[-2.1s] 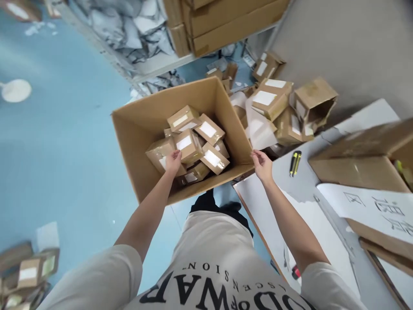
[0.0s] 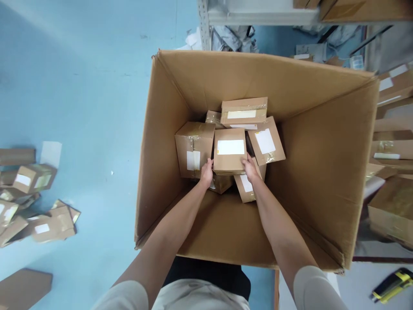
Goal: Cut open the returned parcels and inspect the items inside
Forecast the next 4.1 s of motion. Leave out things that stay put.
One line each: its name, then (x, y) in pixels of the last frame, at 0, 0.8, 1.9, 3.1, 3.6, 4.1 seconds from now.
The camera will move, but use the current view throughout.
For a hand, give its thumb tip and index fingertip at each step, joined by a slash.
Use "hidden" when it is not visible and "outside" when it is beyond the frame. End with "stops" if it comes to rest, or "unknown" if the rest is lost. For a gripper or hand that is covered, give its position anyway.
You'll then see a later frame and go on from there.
small taped cardboard parcel with white labels: (230, 151) (257, 188) outside outside outside outside
left hand: (210, 159)/(216, 161) (220, 218)/(220, 195) outside outside outside outside
right hand: (241, 159)/(243, 150) (282, 247)/(290, 213) outside outside outside unknown

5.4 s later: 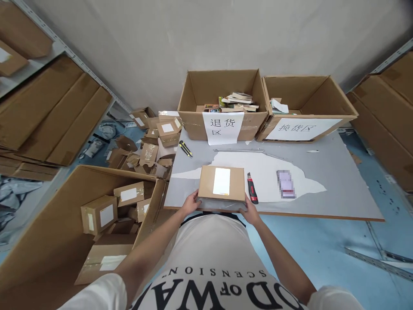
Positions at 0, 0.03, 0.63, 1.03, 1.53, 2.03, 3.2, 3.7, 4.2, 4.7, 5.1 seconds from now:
small taped cardboard parcel with white labels: (222, 187) (222, 187) (223, 179) (223, 182) (222, 177) (221, 179) (222, 182) (222, 183) (222, 184) (222, 180) (224, 181)
left hand: (203, 202)/(203, 190) (204, 201)/(204, 191) (203, 188)/(205, 187) (202, 181)/(202, 182) (203, 182)/(201, 176) (201, 192)/(200, 184) (205, 180)/(205, 176) (206, 180)/(204, 176) (203, 199)/(203, 191) (202, 189)/(204, 188) (203, 177)/(204, 179)
right hand: (241, 206)/(243, 191) (240, 207)/(242, 192) (244, 185)/(242, 188) (243, 179)/(244, 189) (241, 175)/(241, 180) (240, 196)/(243, 181) (241, 175)/(244, 185) (243, 176)/(243, 179) unknown

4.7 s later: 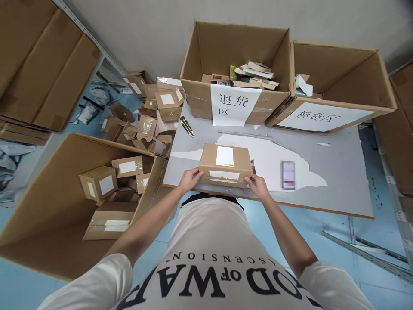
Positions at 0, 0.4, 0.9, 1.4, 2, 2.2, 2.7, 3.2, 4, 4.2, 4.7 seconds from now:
left hand: (203, 173)/(204, 172) (205, 161)/(205, 163) (208, 158)/(207, 154) (202, 163)/(204, 158) (204, 171)/(206, 168) (203, 166)/(203, 165) (207, 162)/(208, 159) (208, 163)/(206, 157) (204, 173)/(205, 167) (203, 165)/(204, 164) (207, 147)/(204, 154)
right hand: (245, 178)/(244, 177) (249, 166)/(252, 176) (249, 158)/(248, 163) (246, 179)/(250, 166) (244, 178)/(244, 174) (248, 173)/(246, 174) (248, 165)/(247, 172) (249, 166)/(248, 168) (243, 181)/(243, 177) (247, 173)/(246, 178) (245, 156)/(247, 167)

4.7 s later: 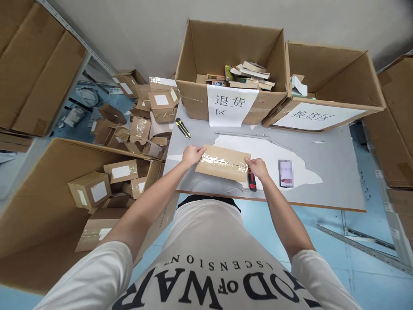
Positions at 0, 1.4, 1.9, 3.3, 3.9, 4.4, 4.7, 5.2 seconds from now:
red and black utility knife: (252, 178) (267, 157) (216, 160) (250, 163) (269, 170) (261, 179) (262, 180) (265, 184)
left hand: (206, 149)/(202, 156) (215, 180)/(216, 167) (217, 183)/(217, 166) (216, 183)/(217, 166) (217, 183)/(216, 166) (228, 182)/(227, 152) (228, 180)/(228, 151) (228, 178)/(228, 151)
right hand: (244, 158)/(247, 169) (261, 163)/(267, 148) (227, 163)/(213, 155) (259, 166)/(242, 162) (283, 177)/(267, 167) (261, 180)/(261, 170) (261, 181)/(259, 170) (262, 188)/(256, 178)

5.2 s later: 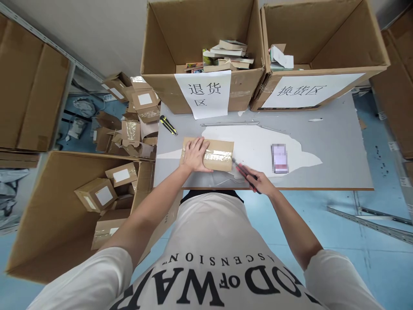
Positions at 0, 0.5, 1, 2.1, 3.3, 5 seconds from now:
red and black utility knife: (246, 173) (255, 185) (249, 165) (240, 172) stops
left hand: (212, 171)/(209, 142) (212, 171)/(208, 141) (205, 157)/(201, 139) (184, 143)/(187, 143) (195, 165)/(194, 158) (183, 153)/(184, 149)
right hand: (245, 178)/(242, 167) (256, 183)/(253, 173) (248, 174)/(248, 163) (229, 163)/(231, 155) (230, 142)/(234, 138) (232, 146)/(232, 146)

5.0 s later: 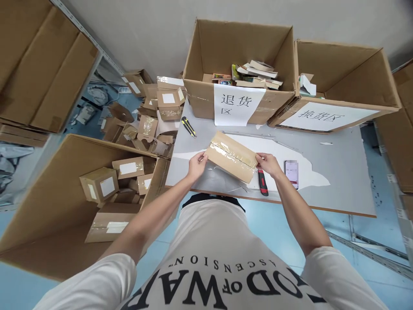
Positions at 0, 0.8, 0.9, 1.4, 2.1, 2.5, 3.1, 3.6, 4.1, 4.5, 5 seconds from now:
red and black utility knife: (262, 181) (263, 175) (263, 176) (267, 174) (267, 179) (270, 191) (267, 173) (267, 176) stops
left hand: (208, 156)/(207, 152) (211, 165)/(205, 153) (218, 166)/(212, 150) (234, 178)/(229, 158) (237, 177)/(227, 155) (238, 176)/(226, 154) (233, 183)/(229, 166) (233, 188)/(229, 168) (231, 190)/(229, 168) (228, 180)/(229, 165) (219, 160)/(212, 154)
right hand: (254, 156)/(252, 156) (260, 181)/(266, 174) (259, 185)/(265, 177) (271, 176)/(268, 168) (268, 182)/(264, 172) (274, 193)/(267, 183) (262, 181)/(264, 172) (252, 167)/(255, 153) (247, 141)/(248, 140) (252, 154)/(245, 149) (249, 163)/(249, 159)

